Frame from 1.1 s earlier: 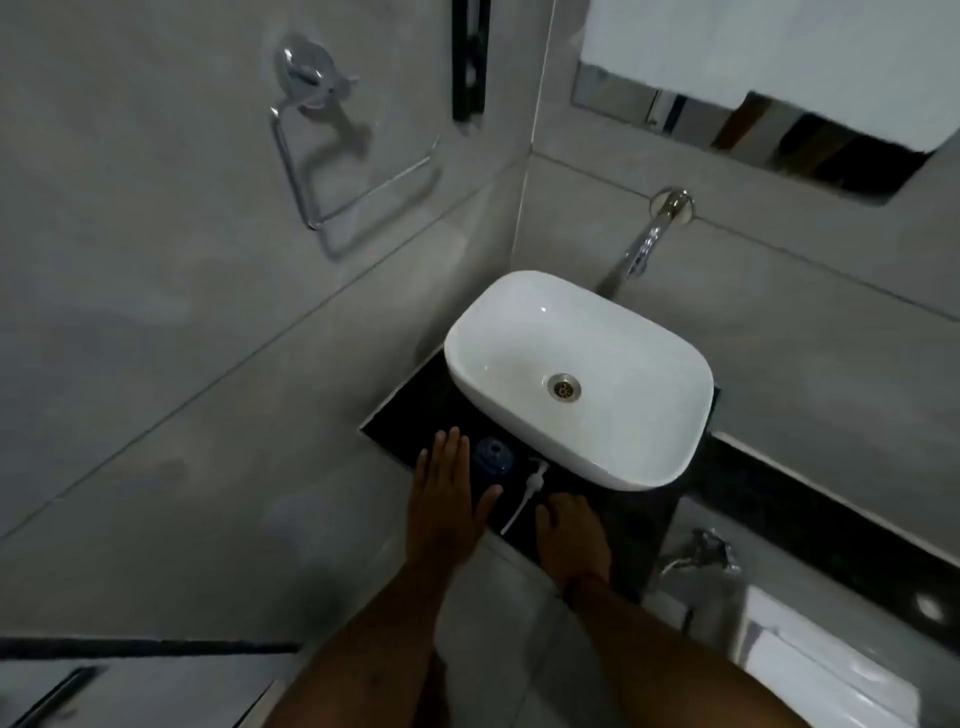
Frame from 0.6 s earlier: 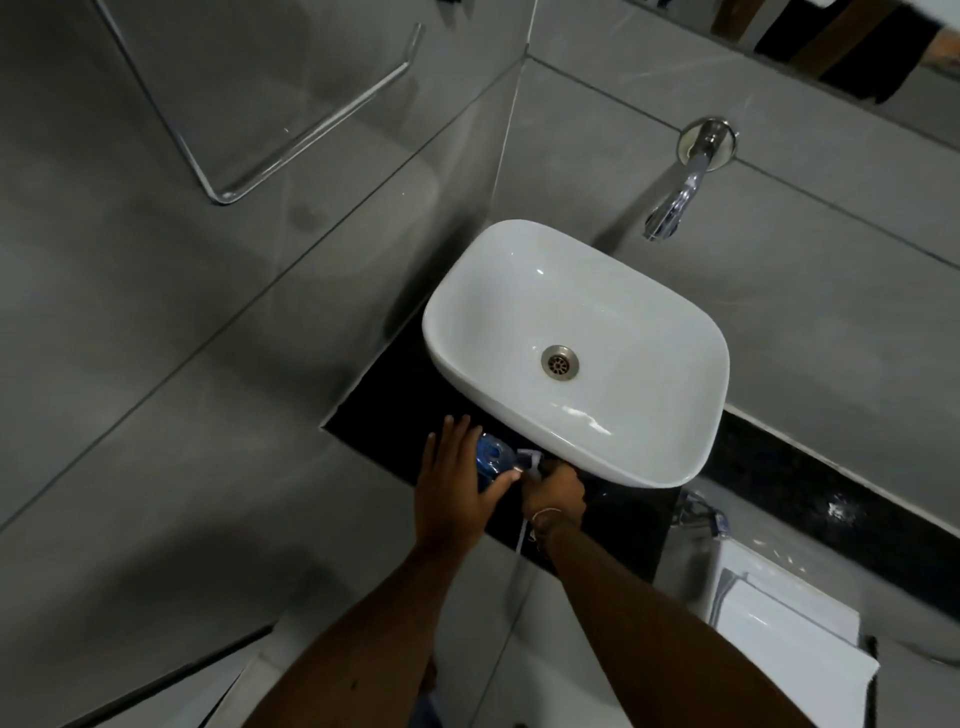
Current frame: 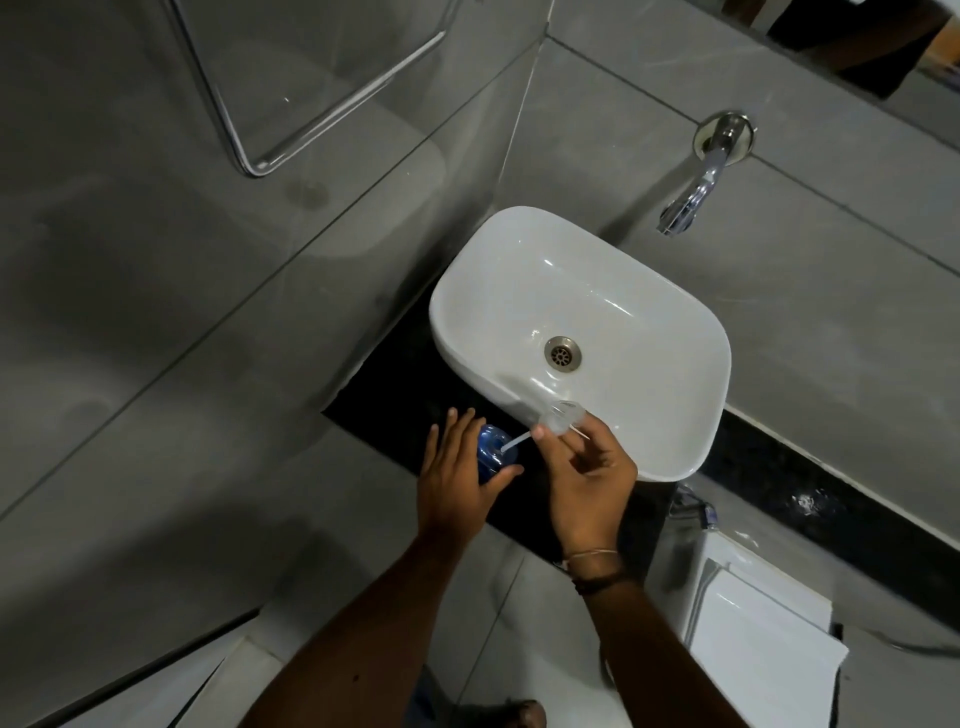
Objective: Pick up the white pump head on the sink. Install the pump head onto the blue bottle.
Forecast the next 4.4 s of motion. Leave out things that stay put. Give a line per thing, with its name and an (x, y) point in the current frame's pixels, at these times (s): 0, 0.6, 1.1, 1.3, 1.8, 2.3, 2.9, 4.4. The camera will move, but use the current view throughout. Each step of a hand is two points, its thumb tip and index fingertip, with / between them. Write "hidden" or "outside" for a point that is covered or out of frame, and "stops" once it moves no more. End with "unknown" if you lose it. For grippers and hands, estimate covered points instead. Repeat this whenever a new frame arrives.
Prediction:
white pump head with tube: (555, 422) (500, 438) (503, 444) (500, 445) (503, 445) (502, 443) (499, 442) (383, 381)
blue bottle: (494, 450) (488, 450) (490, 445) (489, 448) (488, 451) (491, 444) (490, 448) (380, 393)
left hand: (517, 465)/(477, 422) (491, 455)/(476, 420) (494, 454)/(476, 422) (504, 454)/(475, 424) (498, 458)/(476, 423) (488, 457)/(476, 424) (499, 464)/(476, 423) (398, 410)/(364, 365)
right hand: (536, 435)/(556, 409) (488, 454)/(502, 432) (480, 461)/(512, 454) (466, 478)/(500, 439) (491, 460)/(490, 436) (479, 438)/(504, 458) (492, 467)/(501, 423) (403, 397)/(399, 391)

